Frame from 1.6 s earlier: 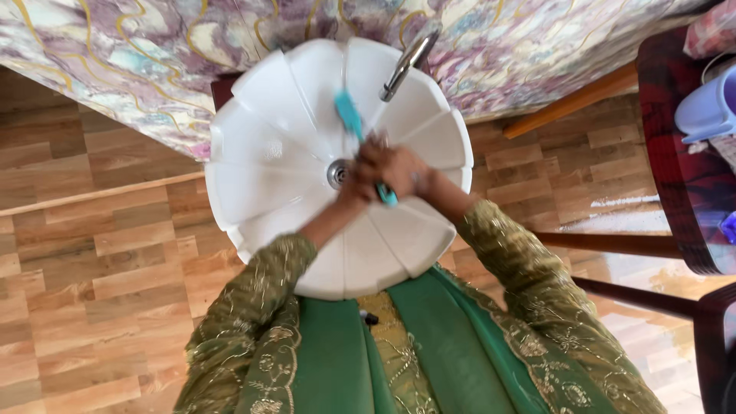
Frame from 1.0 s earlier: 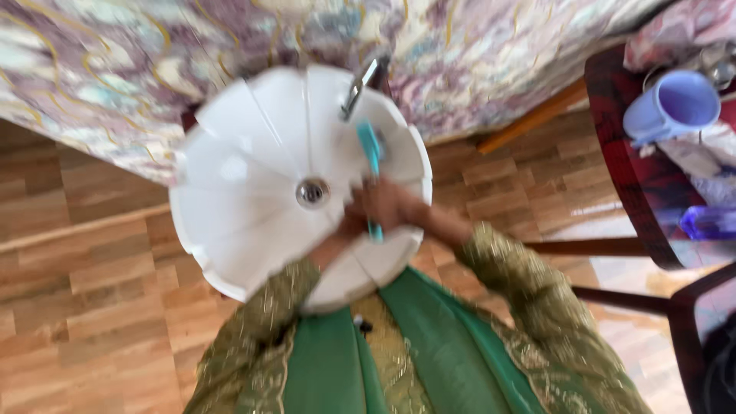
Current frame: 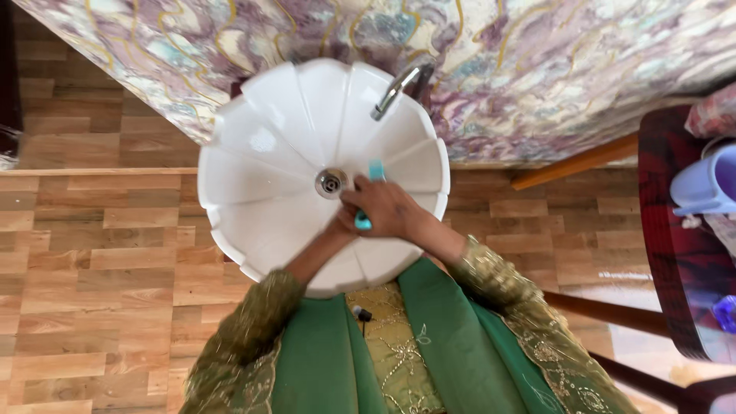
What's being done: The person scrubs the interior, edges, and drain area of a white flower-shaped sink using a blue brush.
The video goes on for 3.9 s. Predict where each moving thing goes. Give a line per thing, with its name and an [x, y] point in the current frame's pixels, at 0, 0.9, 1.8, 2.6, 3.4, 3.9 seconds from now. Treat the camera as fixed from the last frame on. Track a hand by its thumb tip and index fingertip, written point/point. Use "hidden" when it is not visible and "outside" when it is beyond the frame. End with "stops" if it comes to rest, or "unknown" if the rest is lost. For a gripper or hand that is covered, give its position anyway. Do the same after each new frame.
turquoise scrub brush: [371, 190] [338, 223] [356, 245] [350, 202] [326, 232] [339, 245]
left hand: [376, 216]/[382, 206] [352, 252]/[355, 238] [357, 252]/[352, 231] [362, 242]/[360, 216] [373, 246]/[363, 235] [373, 269]/[361, 242]
right hand: [345, 219]/[354, 207] [341, 258]/[323, 228] [324, 258]/[312, 246] [316, 263]/[322, 242] [338, 284]/[336, 274] [328, 264]/[338, 265]

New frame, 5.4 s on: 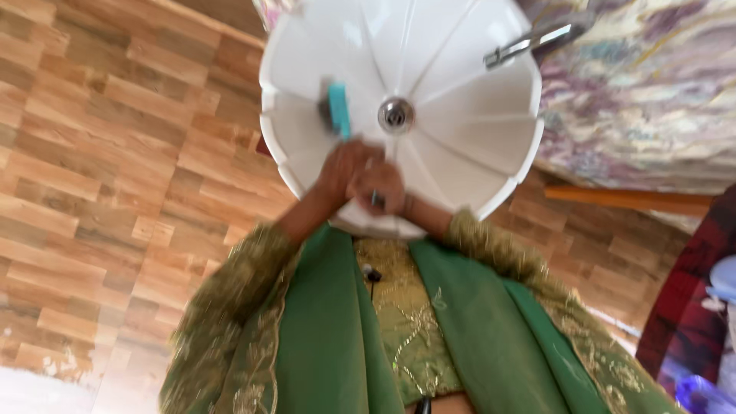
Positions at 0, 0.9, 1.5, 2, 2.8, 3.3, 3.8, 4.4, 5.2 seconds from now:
turquoise scrub brush: [348, 140] [371, 112] [407, 118] [414, 121] [458, 137] [449, 142] [456, 123] [452, 192] [431, 156]
left hand: [374, 199]/[378, 181] [387, 170]/[397, 143] [394, 172]/[415, 152] [395, 188]/[423, 164] [424, 205]/[446, 174] [416, 196]/[434, 178] [431, 182]/[446, 167] [415, 247]/[433, 230] [432, 214]/[435, 196]
right hand: [351, 194]/[353, 200] [369, 181]/[356, 149] [377, 176]/[374, 136] [388, 181]/[378, 141] [424, 191]/[419, 151] [418, 191]/[419, 154] [429, 180]/[424, 146] [415, 233]/[425, 200] [417, 206]/[435, 217]

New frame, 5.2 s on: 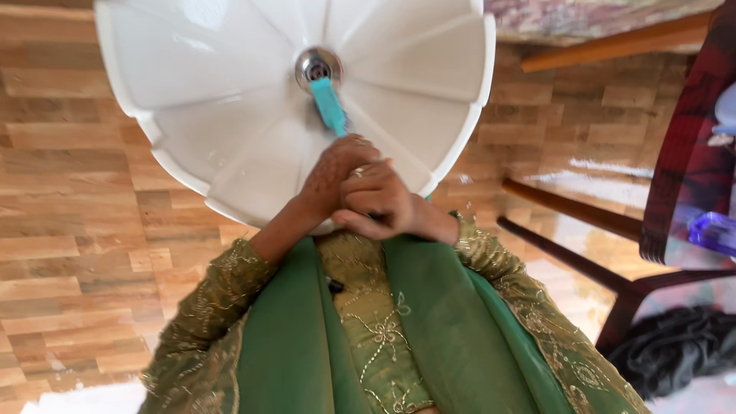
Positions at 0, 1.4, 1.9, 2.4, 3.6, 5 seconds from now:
turquoise scrub brush: [344, 138] [353, 159] [357, 164] [349, 152] [354, 184] [305, 111]
left hand: [378, 187]/[373, 169] [385, 209]/[389, 192] [382, 208]/[388, 193] [369, 197]/[375, 180] [370, 225]/[372, 203] [348, 182]/[352, 151]
right hand: [333, 222]/[362, 220] [357, 223]/[367, 225] [350, 226]/[365, 229] [321, 234]/[326, 219] [340, 253]/[332, 228] [320, 182]/[301, 148]

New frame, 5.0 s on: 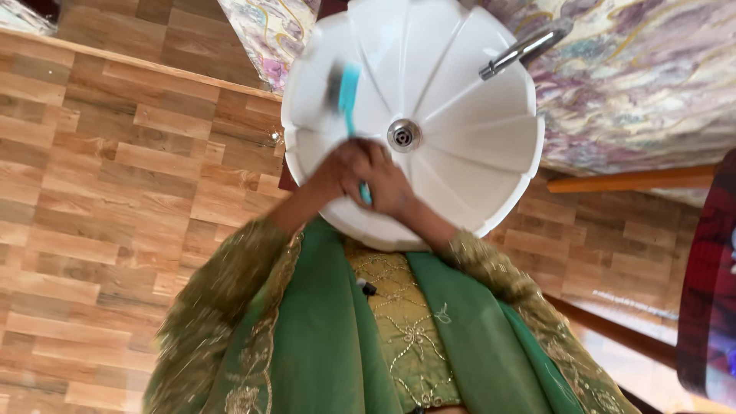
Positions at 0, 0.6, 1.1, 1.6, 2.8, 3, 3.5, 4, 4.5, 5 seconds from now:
turquoise scrub brush: [351, 131] [375, 138] [373, 149] [370, 114] [417, 131] [403, 118] [397, 174] [381, 192] [344, 204] [313, 170]
left hand: [371, 202]/[380, 176] [395, 188]/[404, 167] [399, 189]/[407, 170] [386, 156]/[394, 134] [407, 171]/[416, 153] [398, 159]/[407, 138] [404, 214]/[412, 196] [398, 225]/[401, 212] [371, 246]/[376, 233] [354, 211]/[364, 189]
right hand: [348, 190]/[341, 156] [366, 190]/[361, 162] [383, 202]/[368, 176] [362, 176]/[347, 151] [374, 178]/[369, 153] [364, 174]/[361, 152] [374, 222]/[373, 197] [375, 229]/[368, 198] [358, 239]/[347, 204] [333, 221]/[319, 181]

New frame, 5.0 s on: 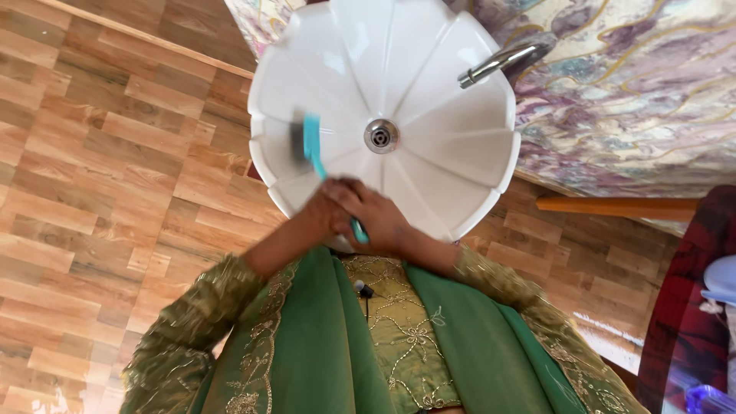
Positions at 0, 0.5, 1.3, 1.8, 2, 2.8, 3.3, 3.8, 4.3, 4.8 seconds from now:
turquoise scrub brush: [323, 175] [325, 147] [357, 175] [361, 163] [386, 196] [361, 174] [343, 207] [315, 202] [365, 183] [397, 187]
left hand: [357, 218]/[369, 198] [354, 197]/[365, 176] [373, 221]/[379, 201] [379, 209]/[388, 188] [386, 236]/[399, 213] [379, 211]/[381, 188] [375, 236]/[381, 223] [347, 238]/[358, 215] [357, 225]/[367, 207] [385, 234]/[392, 218]
right hand: [340, 228]/[331, 187] [329, 210]/[316, 170] [334, 229]/[329, 194] [342, 215]/[337, 180] [364, 229]/[362, 191] [345, 201]/[339, 177] [357, 224]/[345, 195] [334, 236]/[318, 207] [332, 216]/[335, 187] [365, 218]/[373, 194]

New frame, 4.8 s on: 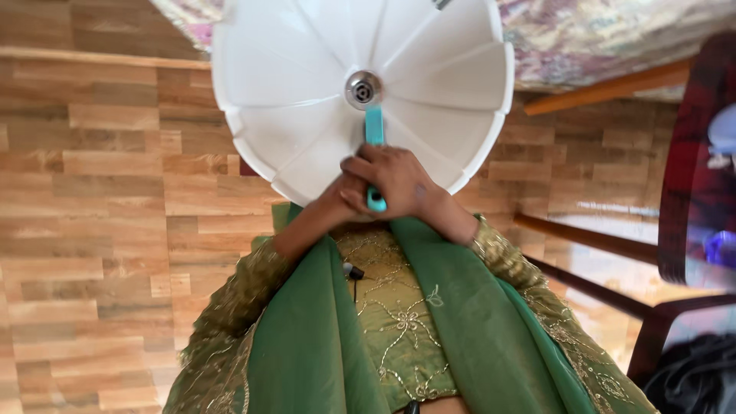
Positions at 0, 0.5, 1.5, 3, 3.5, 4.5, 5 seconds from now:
turquoise scrub brush: [375, 152] [364, 163] [373, 122] [336, 146] [345, 156] [389, 125] [407, 133]
left hand: [379, 199]/[382, 181] [362, 216]/[372, 191] [332, 174]/[358, 159] [331, 186]/[339, 175] [338, 189]/[349, 176] [367, 172]/[378, 167] [389, 169]/[399, 163]
right hand: [348, 198]/[349, 170] [357, 207]/[356, 167] [333, 158]/[361, 117] [346, 202]/[350, 152] [334, 213]/[339, 170] [356, 166]/[368, 135] [369, 173]/[375, 140]

